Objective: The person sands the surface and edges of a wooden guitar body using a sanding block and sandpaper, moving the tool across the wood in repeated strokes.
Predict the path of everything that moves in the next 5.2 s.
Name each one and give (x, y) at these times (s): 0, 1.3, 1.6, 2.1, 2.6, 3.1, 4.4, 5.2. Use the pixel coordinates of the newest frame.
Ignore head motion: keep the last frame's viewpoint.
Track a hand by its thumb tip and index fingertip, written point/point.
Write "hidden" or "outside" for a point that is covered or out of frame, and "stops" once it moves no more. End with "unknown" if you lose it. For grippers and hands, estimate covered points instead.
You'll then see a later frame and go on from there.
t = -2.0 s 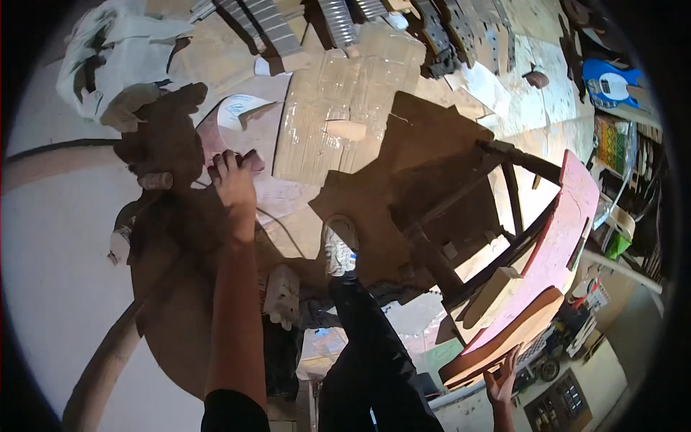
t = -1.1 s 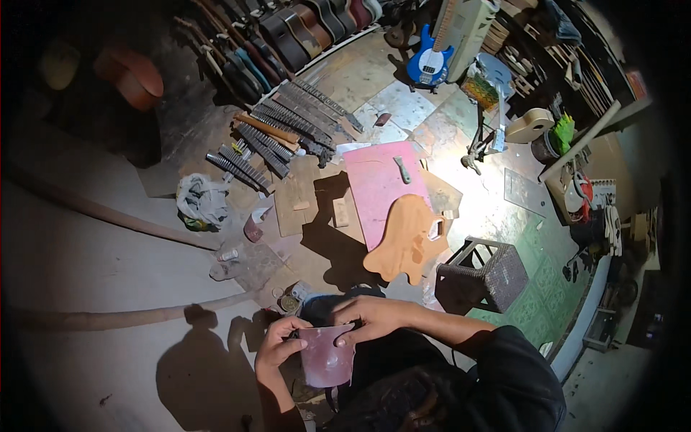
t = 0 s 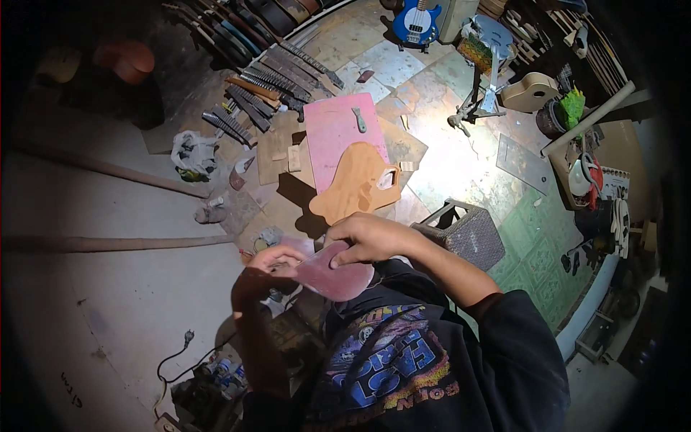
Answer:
maroon sandpaper sheet: (335, 274) (348, 268) (346, 289) (343, 281) (326, 248) (323, 230) (312, 244) (325, 230)
left hand: (300, 273)/(298, 264) (341, 270)/(335, 274) (336, 274)/(332, 273) (334, 266)/(331, 265) (337, 268)/(332, 270) (299, 211)/(300, 201) (294, 225)/(291, 220) (312, 216)/(310, 211)
right hand: (337, 266)/(335, 250) (338, 257)/(346, 257) (342, 264)/(343, 262) (342, 264)/(343, 254) (340, 260)/(343, 253) (325, 204)/(323, 180) (307, 219)/(309, 213) (318, 203)/(325, 197)

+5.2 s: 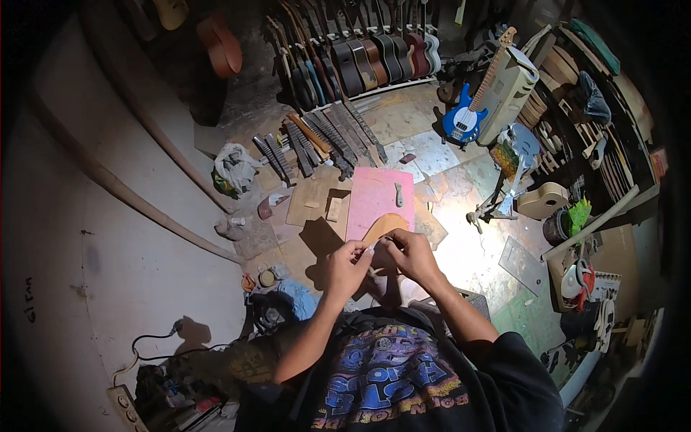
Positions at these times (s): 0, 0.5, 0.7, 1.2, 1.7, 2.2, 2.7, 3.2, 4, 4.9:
maroon sandpaper sheet: (378, 266) (372, 264) (372, 264) (371, 277) (365, 281) (365, 268) (365, 260) (388, 240) (395, 251) (408, 233)
green-handled scraper: (398, 194) (398, 194) (398, 194) (398, 194) (398, 194) (398, 194) (403, 195) (401, 197) (399, 236) (411, 220)
left hand: (371, 252)/(368, 248) (368, 247)/(367, 241) (369, 249)/(368, 243) (368, 258)/(369, 251) (359, 261)/(360, 254) (357, 257)/(355, 256) (363, 258)/(362, 256) (382, 234)/(380, 235) (392, 244)/(392, 243) (402, 225)/(400, 224)
right hand: (383, 242)/(386, 240) (379, 247)/(379, 240) (379, 248)/(379, 241) (376, 258)/(379, 252) (368, 253)/(369, 258) (363, 254)/(362, 257) (401, 204)/(409, 200) (401, 207)/(400, 204) (401, 251)/(397, 241) (412, 233)/(411, 226)

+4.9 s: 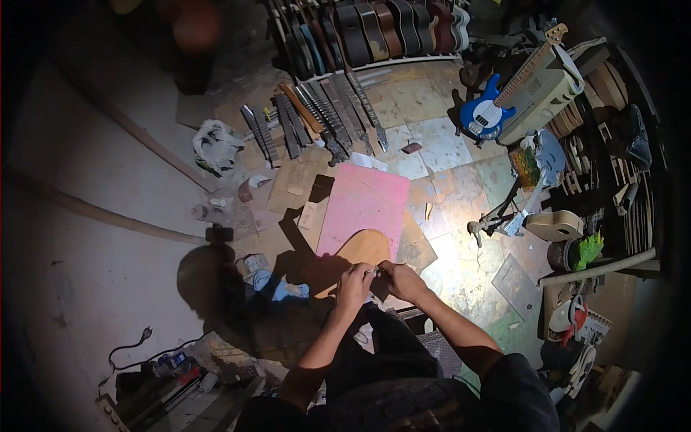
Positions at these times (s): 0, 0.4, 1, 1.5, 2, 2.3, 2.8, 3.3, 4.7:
maroon sandpaper sheet: (376, 283) (380, 298) (374, 308) (367, 317) (357, 313) (361, 313) (358, 326) (306, 312) (303, 296)
green-handled scraper: (381, 272) (387, 285) (382, 301) (378, 308) (398, 287) (376, 294) (368, 294) (445, 264) hidden
left hand: (371, 272)/(369, 270) (376, 283)/(374, 282) (370, 297)/(368, 296) (366, 311)/(363, 310) (355, 307)/(355, 301) (355, 303)/(352, 299) (358, 316)/(358, 312) (275, 319)/(273, 318) (304, 303)/(305, 303)
right hand: (381, 283)/(382, 273) (387, 291)/(387, 282) (384, 300)/(381, 294) (377, 310)/(375, 307) (381, 277)/(386, 281) (357, 295)/(364, 296) (355, 295)/(365, 300) (445, 248)/(440, 257) (313, 216)/(326, 202)

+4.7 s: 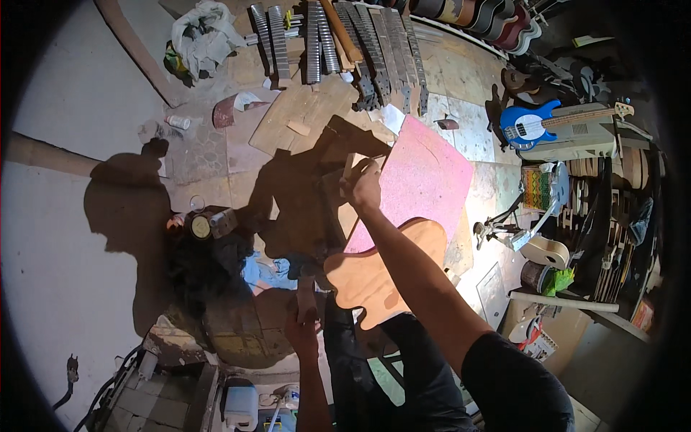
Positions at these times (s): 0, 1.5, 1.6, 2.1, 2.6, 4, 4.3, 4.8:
maroon sandpaper sheet: (307, 299) (416, 307) (422, 317) (441, 348) (441, 354) (445, 259) (437, 254) (441, 245)
wooden guitar body: (383, 272) (383, 272) (383, 272) (383, 272) (383, 272) (365, 251) (362, 249) (469, 291)
wooden sanding block: (354, 170) (457, 316) (461, 330) (467, 358) (465, 364) (456, 277) (449, 273) (453, 259)
left hand: (310, 311)/(307, 309) (410, 302)/(408, 290) (417, 314)/(415, 302) (439, 347)/(436, 329) (446, 351)/(444, 335) (342, 285)/(316, 289) (321, 272)/(311, 267) (457, 334)/(448, 339)
right hand: (341, 178)/(366, 161) (431, 313)/(438, 287) (435, 325)/(446, 302) (449, 353)/(464, 339) (451, 355)/(463, 343) (447, 270)/(446, 251) (439, 260)/(435, 243) (443, 250)/(442, 234)

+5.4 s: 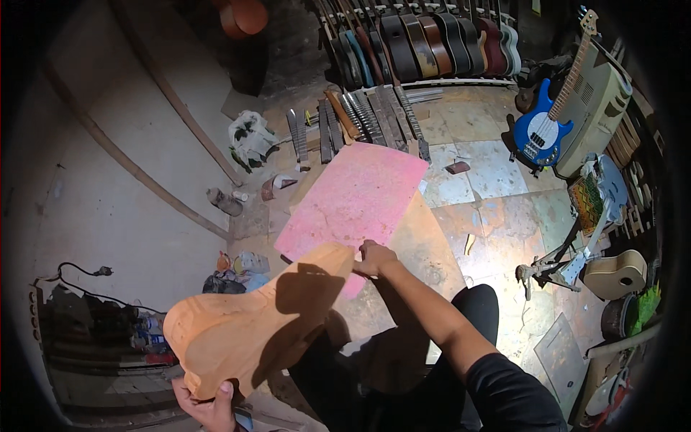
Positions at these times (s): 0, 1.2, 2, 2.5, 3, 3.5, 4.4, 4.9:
maroon sandpaper sheet: (363, 254) (435, 265) (411, 326) (406, 330) (403, 337) (399, 339) (408, 304) (435, 299)
wooden guitar body: (257, 326) (365, 283) (361, 289) (361, 289) (361, 289) (362, 283) (372, 279) (372, 279)
pink foam mat: (352, 207) (405, 252) stops
wooden sanding block: hidden (435, 283) (416, 344) (415, 347) (415, 353) (407, 347) (412, 305) (437, 305)
left hand: (220, 382)/(185, 363) (381, 341)/(381, 338) (410, 331)/(402, 310) (413, 337)/(401, 313) (408, 340)/(401, 315) (391, 339)/(381, 313) (380, 270)/(362, 252) (401, 275)/(382, 256)
right hand: (349, 265)/(366, 258) (433, 272)/(440, 265) (422, 308)/(402, 315) (417, 325)/(405, 322) (418, 324)/(400, 327) (406, 334)/(392, 330) (403, 311)/(407, 297) (433, 304)/(430, 296)

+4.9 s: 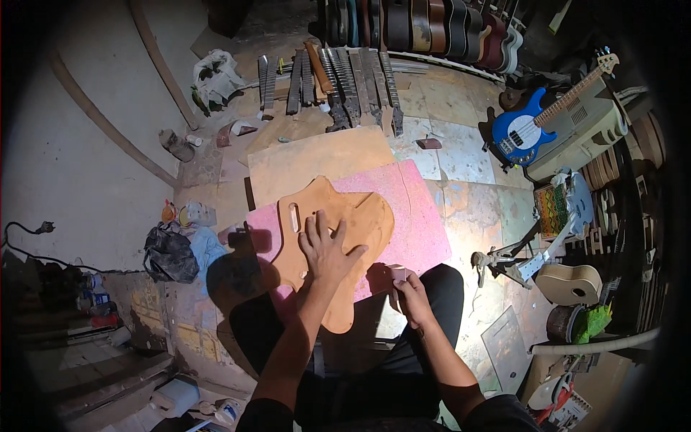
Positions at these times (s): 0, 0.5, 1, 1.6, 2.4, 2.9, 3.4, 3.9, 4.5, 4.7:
maroon sandpaper sheet: (397, 276) (393, 276) (397, 280) (397, 280) (394, 279) (424, 265) (376, 208) (372, 210) (351, 253) (365, 239)
wooden sanding block: (398, 283) (393, 287) (397, 290) (397, 291) (396, 299) (419, 282) (382, 205) (379, 206) (355, 251) (368, 236)
left hand: (362, 246)/(344, 222) (355, 237)/(331, 212) (355, 252)/(335, 225) (358, 248)/(329, 227) (386, 279)/(371, 256) (392, 257)/(387, 235) (312, 239)/(287, 222) (315, 240)/(297, 224) (310, 241)/(295, 227) (310, 241)/(294, 228)
right hand: (395, 282)/(392, 273) (390, 281)/(389, 267) (395, 285)/(396, 270) (396, 286)/(396, 271) (400, 284)/(392, 270) (424, 271)/(423, 257) (375, 220)/(376, 200) (377, 220)/(377, 202) (355, 264)/(351, 249) (363, 252)/(361, 235)

